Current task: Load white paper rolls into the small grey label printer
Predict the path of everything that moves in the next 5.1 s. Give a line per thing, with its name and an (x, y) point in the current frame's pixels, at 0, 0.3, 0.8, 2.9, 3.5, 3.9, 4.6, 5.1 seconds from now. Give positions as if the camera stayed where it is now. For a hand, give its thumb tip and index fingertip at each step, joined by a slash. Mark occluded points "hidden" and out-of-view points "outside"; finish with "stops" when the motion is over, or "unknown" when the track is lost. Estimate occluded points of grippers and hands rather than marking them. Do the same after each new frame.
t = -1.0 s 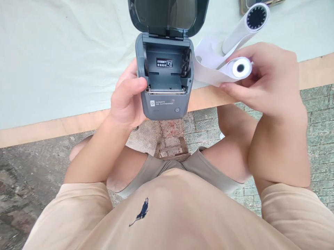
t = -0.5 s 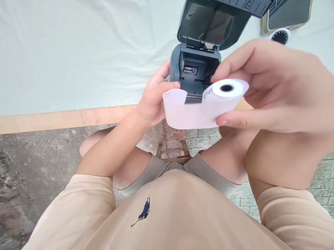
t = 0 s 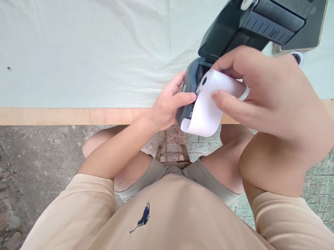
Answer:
small grey label printer: (201, 80) (201, 81) (207, 84) (207, 83) (211, 87) (205, 85) stops
white paper roll with narrow core: (217, 94) (207, 91) (205, 96) (207, 90) (288, 84) outside (281, 94) (281, 94)
white paper roll with wide black ribbed core: (295, 58) (295, 58) (295, 58) (295, 58) (295, 58) (295, 58) (295, 58) (274, 75)
left hand: (198, 85)/(203, 78) (191, 83)/(197, 78) (199, 94)/(202, 76) (192, 80)/(203, 77) (197, 88)/(207, 78) (191, 78)/(208, 75) (193, 79)/(204, 76) (191, 77)/(204, 77)
right hand: (217, 94)/(212, 81) (210, 91)/(206, 80) unknown

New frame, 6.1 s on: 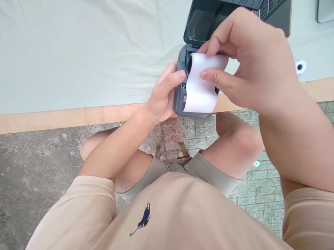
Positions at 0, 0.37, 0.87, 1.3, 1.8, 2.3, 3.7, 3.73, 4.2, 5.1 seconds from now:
small grey label printer: (198, 72) (198, 71) (202, 78) (196, 73) (193, 70) (196, 69) stops
white paper roll with narrow core: (297, 68) (297, 68) (297, 68) (297, 68) (297, 68) (297, 68) (297, 68) (297, 68) (319, 59) (225, 87)
white paper roll with wide black ribbed core: (205, 78) (197, 78) (196, 103) (198, 99) (192, 94) (196, 72) (266, 55) stops
left hand: (183, 65)/(199, 62) (188, 71)/(193, 63) (181, 57)/(199, 60) (196, 74)/(192, 62) (166, 65)/(184, 63) (176, 69)/(191, 62) (183, 63)/(198, 60) (182, 63)/(199, 60) (186, 62)/(201, 59) (188, 69)/(193, 66)
right hand: (204, 76)/(205, 58) (203, 97)/(206, 92) outside (201, 77)/(206, 37) (218, 59)/(212, 30) (221, 50)/(220, 55) unknown

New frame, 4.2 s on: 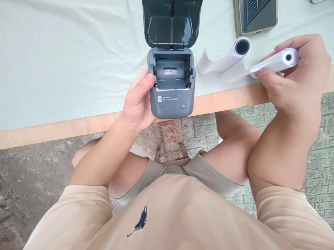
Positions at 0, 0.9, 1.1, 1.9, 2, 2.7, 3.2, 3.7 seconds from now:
small grey label printer: (171, 75) (170, 76) (169, 77) (165, 77) (162, 76) (162, 74) (171, 83) (166, 86)
white paper roll with narrow core: (276, 62) (159, 108) (158, 86) (141, 83) (137, 86) (147, 87) (161, 108) (155, 112)
left hand: (154, 70)/(172, 64) (158, 77)/(164, 72) (157, 78)/(164, 69) (151, 75)/(161, 71) (150, 77)/(159, 72) (155, 80)/(155, 68) (148, 78)/(162, 68) (152, 77)/(164, 71)
right hand: (253, 78)/(276, 49) (175, 103)/(165, 98) (176, 91)/(166, 81) (171, 86)/(176, 81) (169, 96)/(178, 98) (174, 107)/(174, 89) (193, 69)/(196, 42) (165, 86)/(168, 45)

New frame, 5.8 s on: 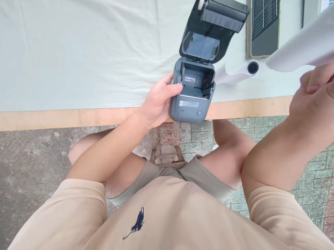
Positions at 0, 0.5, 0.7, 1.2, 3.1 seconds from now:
small grey label printer: (193, 82) (194, 82) (194, 82) (193, 90) (190, 82)
white paper roll with narrow core: (228, 88) (263, 72) stops
white paper roll with wide black ribbed core: (243, 72) (243, 72) (246, 74) hidden (186, 87)
left hand: (185, 81)/(192, 78) (186, 82)/(193, 78) (184, 80)/(190, 78) (186, 79)/(191, 76) (175, 74)/(193, 73)

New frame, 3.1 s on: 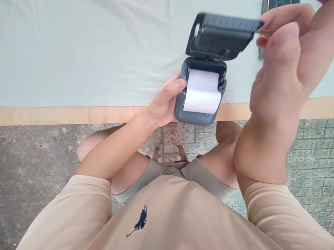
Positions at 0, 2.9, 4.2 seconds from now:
small grey label printer: (202, 82) (209, 83) (194, 75)
white paper roll with wide black ribbed core: (202, 87) (211, 110) (198, 86)
left hand: (188, 73)/(206, 72) (157, 71)/(202, 48) (183, 74)/(192, 64)
right hand: (283, 35)/outside (223, 86)/(216, 59) (206, 82)/(201, 76)

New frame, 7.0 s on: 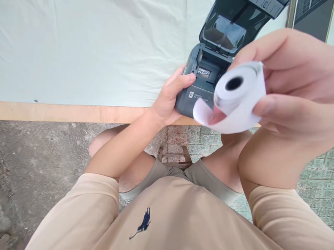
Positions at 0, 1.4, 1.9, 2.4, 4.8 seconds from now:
white paper roll with narrow core: (237, 94) (208, 82) (206, 81) (203, 101) (316, 68)
left hand: (196, 70)/(205, 67) (197, 75)/(208, 68) (193, 72)/(204, 67) (195, 60)/(216, 71) (193, 67)/(215, 71)

